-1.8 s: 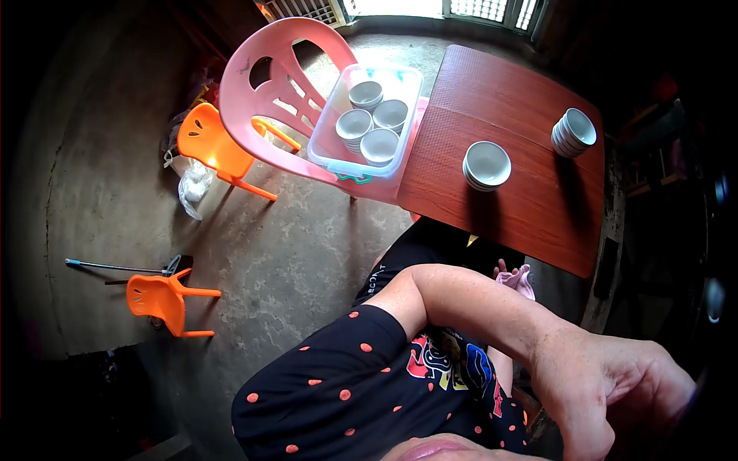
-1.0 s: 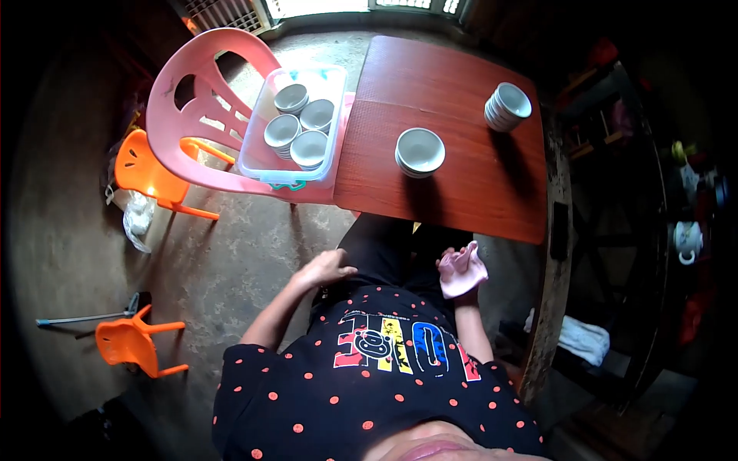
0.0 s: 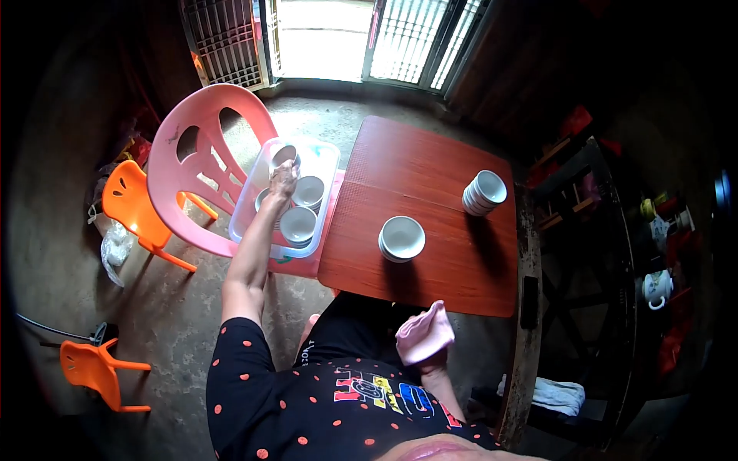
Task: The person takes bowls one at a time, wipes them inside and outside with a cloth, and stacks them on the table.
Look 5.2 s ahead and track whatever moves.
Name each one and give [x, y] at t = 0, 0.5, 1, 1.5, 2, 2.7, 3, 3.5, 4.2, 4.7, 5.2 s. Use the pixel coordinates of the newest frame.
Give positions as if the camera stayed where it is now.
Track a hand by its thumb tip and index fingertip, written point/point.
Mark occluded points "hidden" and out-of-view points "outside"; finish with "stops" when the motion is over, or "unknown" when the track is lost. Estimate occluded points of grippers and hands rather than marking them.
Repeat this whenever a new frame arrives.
white ceramic bowl: [284, 158] [394, 363] [410, 404] [392, 397] [393, 393] [393, 397] [399, 399] [416, 403] [397, 412] [407, 417] [400, 412]
pink cloth: [424, 334] [385, 328] [435, 349] [416, 358] [431, 347] [397, 348] [404, 357] [415, 359] [402, 378] [404, 370] [407, 361]
left hand: [298, 165]/[295, 164] [387, 343]/[394, 333] [383, 354]/[396, 339] [371, 340]/[390, 326] [382, 365]/[395, 352] [374, 343]/[393, 330] [379, 368]/[394, 347] [388, 376]/[398, 356] [362, 367]/[390, 342] [385, 384]/[399, 367] [377, 384]/[393, 362]
right hand: [439, 314]/[427, 315] [391, 319]/[390, 311] [443, 340]/[419, 321] [403, 363]/[431, 332] [441, 340]/[419, 326] [405, 337]/[388, 328] [411, 340]/[390, 327] [415, 344]/[395, 330] [406, 368]/[393, 354] [407, 353]/[390, 350] [408, 348]/[387, 340]

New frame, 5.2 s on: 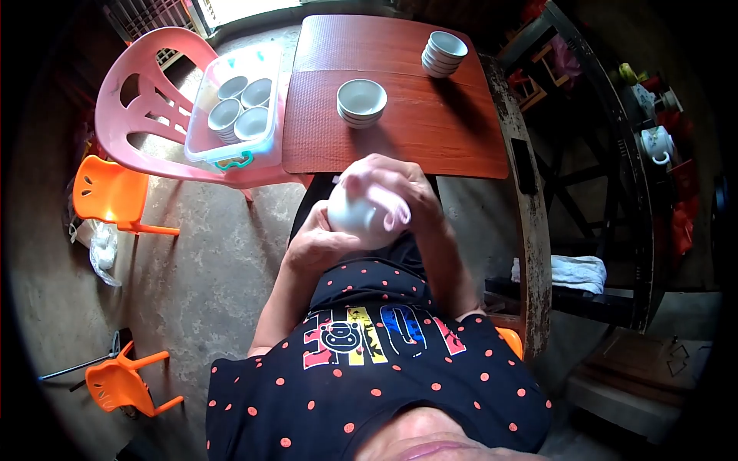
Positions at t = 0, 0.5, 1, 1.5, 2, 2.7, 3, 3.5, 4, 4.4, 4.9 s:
white ceramic bowl: [363, 212] [363, 224] [363, 225] [348, 200] [346, 210] [375, 204] [355, 208] [354, 195] [337, 229] [348, 222] [357, 214]
pink cloth: [384, 198] [377, 235] [378, 219] [378, 194] [373, 219] [404, 187] [380, 200] [386, 203] [376, 251] [365, 221] [387, 238]
left hand: [355, 241]/[371, 210] [352, 245]/[373, 210] [369, 257]/[379, 236] [340, 216]/[358, 187] [326, 224]/[358, 195] [376, 247]/[381, 223] [361, 240]/[369, 213] [341, 231]/[358, 186] [285, 230]/[333, 196] [332, 257]/[333, 208] [316, 245]/[325, 201]
right hand: [380, 177]/[353, 176] [370, 218]/[351, 214] [374, 196]/[351, 192] [359, 202]/[361, 161] [376, 199]/[354, 186] [405, 169]/[375, 165] [381, 173]/[360, 171] [365, 200]/[365, 166] [358, 253]/[362, 231] [366, 214]/[342, 192] [405, 209]/[396, 175]

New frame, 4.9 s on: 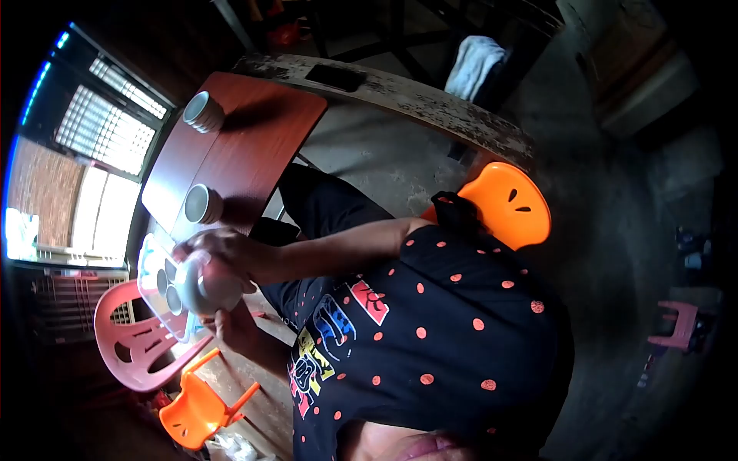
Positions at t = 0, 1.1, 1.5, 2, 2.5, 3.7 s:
white ceramic bowl: [205, 282] [201, 299] [209, 282] [202, 298] [217, 273] [210, 304]
pink cloth: [219, 277] [213, 298] [205, 255] [202, 283] [209, 243] [201, 288]
left hand: [220, 314]/[202, 291] [207, 321]/[204, 286] [238, 303]/[227, 287] [221, 322]/[214, 285] [254, 296]/[244, 284] [231, 322]/[219, 290]
right hand: [197, 261]/[186, 251] [205, 306]/[188, 296] [193, 269]/[180, 260] [206, 304]/[177, 272] [200, 240]/[190, 263] [184, 285]/[185, 297]

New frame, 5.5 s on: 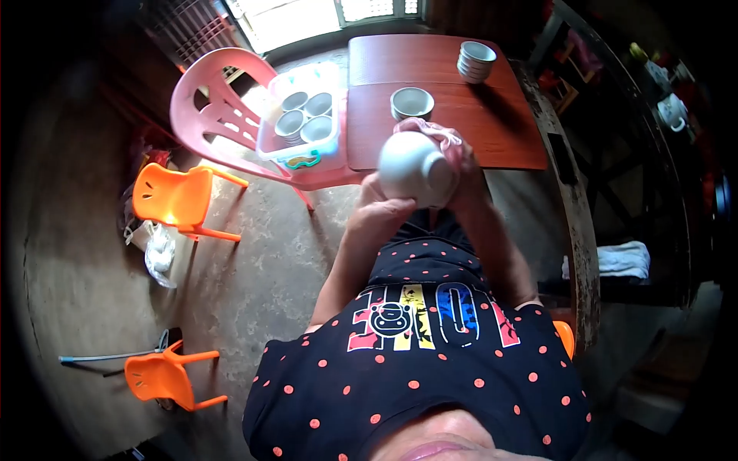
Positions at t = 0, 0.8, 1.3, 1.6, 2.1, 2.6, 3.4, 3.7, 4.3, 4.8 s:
white ceramic bowl: [414, 169] [401, 170] [405, 163] [412, 175] [427, 188] [427, 183] [427, 175] [409, 170] [420, 166] [392, 159]
pink cloth: [446, 144] [424, 181] [403, 179] [418, 158] [432, 175] [439, 170] [449, 164] [435, 162] [449, 155] [415, 159]
left hand: [408, 203]/[420, 171] [389, 181]/[407, 151] [371, 171]/[391, 151] [376, 162]/[398, 148] [411, 194]/[426, 169] [425, 198]/[426, 181] [432, 215]/[432, 193] [395, 187]/[410, 164] [418, 203]/[424, 180] [363, 165]/[390, 146]
right hand: [462, 132]/[414, 128] [417, 188]/[417, 157] [398, 191]/[393, 175] [410, 151]/[404, 138] [423, 175]/[400, 156] [395, 183]/[392, 172] [427, 162]/[416, 145] [421, 160]/[414, 142] [446, 134]/[423, 128] [401, 167]/[407, 137]

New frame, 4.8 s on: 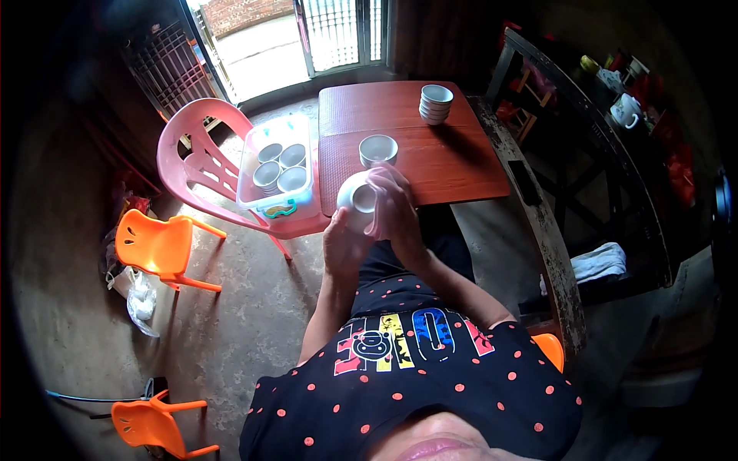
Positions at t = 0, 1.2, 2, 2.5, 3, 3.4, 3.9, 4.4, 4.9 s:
white ceramic bowl: [362, 201] [388, 223] [373, 206] [360, 196] [378, 199] [379, 202] [368, 203] [359, 203] [359, 206]
pink cloth: [382, 198] [387, 207] [397, 189] [351, 205] [400, 188] [394, 173] [364, 215] [370, 187] [374, 210]
left hand: [337, 208]/[360, 190] [352, 219]/[378, 201] [367, 218]/[373, 201] [325, 206]/[335, 194] [373, 215]/[380, 194] [365, 215]/[376, 193] [314, 200]/[360, 184] [329, 198]/[357, 187] [337, 195]/[352, 186]
right hand: [370, 207]/[373, 180] [378, 212]/[361, 197] [387, 184]/[367, 174] [350, 226]/[343, 211] [413, 171]/[388, 165] [399, 168]/[372, 170] [354, 214]/[351, 201] [374, 198]/[380, 165] [383, 197]/[369, 198]

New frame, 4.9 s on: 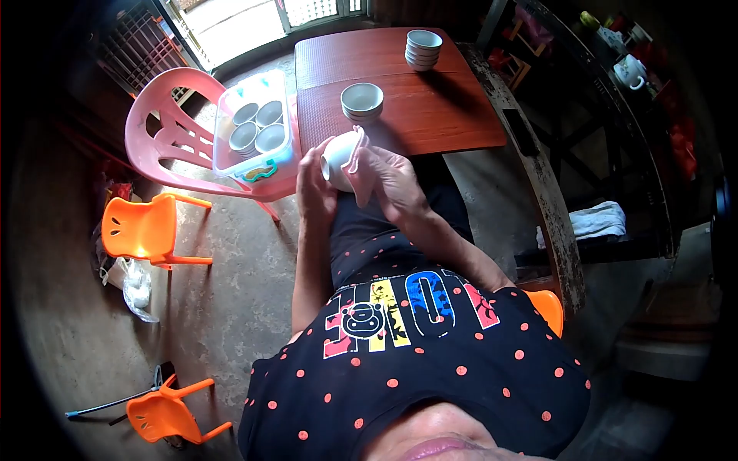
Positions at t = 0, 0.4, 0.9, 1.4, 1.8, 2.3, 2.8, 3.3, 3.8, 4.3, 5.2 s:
white ceramic bowl: [343, 161] [328, 176] [335, 176] [327, 175] [327, 178] [328, 175] [319, 172] [321, 170] [328, 169] [333, 177] [327, 170]
pink cloth: [359, 165] [344, 180] [345, 188] [338, 182] [340, 188] [333, 195] [333, 177] [335, 173] [319, 197] [319, 203] [336, 163]
left hand: [316, 151]/[333, 139] [301, 152]/[329, 145] [314, 153]/[332, 150] [304, 151]/[324, 144] [306, 153]/[329, 145] [303, 154]/[319, 150] [306, 164]/[319, 141] [319, 164]/[317, 141] [291, 159]/[326, 139] [310, 156]/[337, 156] [305, 159]/[323, 139]
right hand: [368, 150]/[353, 152] [336, 226]/[325, 194] [353, 212]/[330, 192] [342, 212]/[331, 196] [350, 225]/[329, 198] [349, 213]/[327, 201] [345, 162]/[323, 175] [340, 170]/[326, 174] [331, 215]/[326, 201] [338, 227]/[329, 208] [338, 156]/[330, 173]

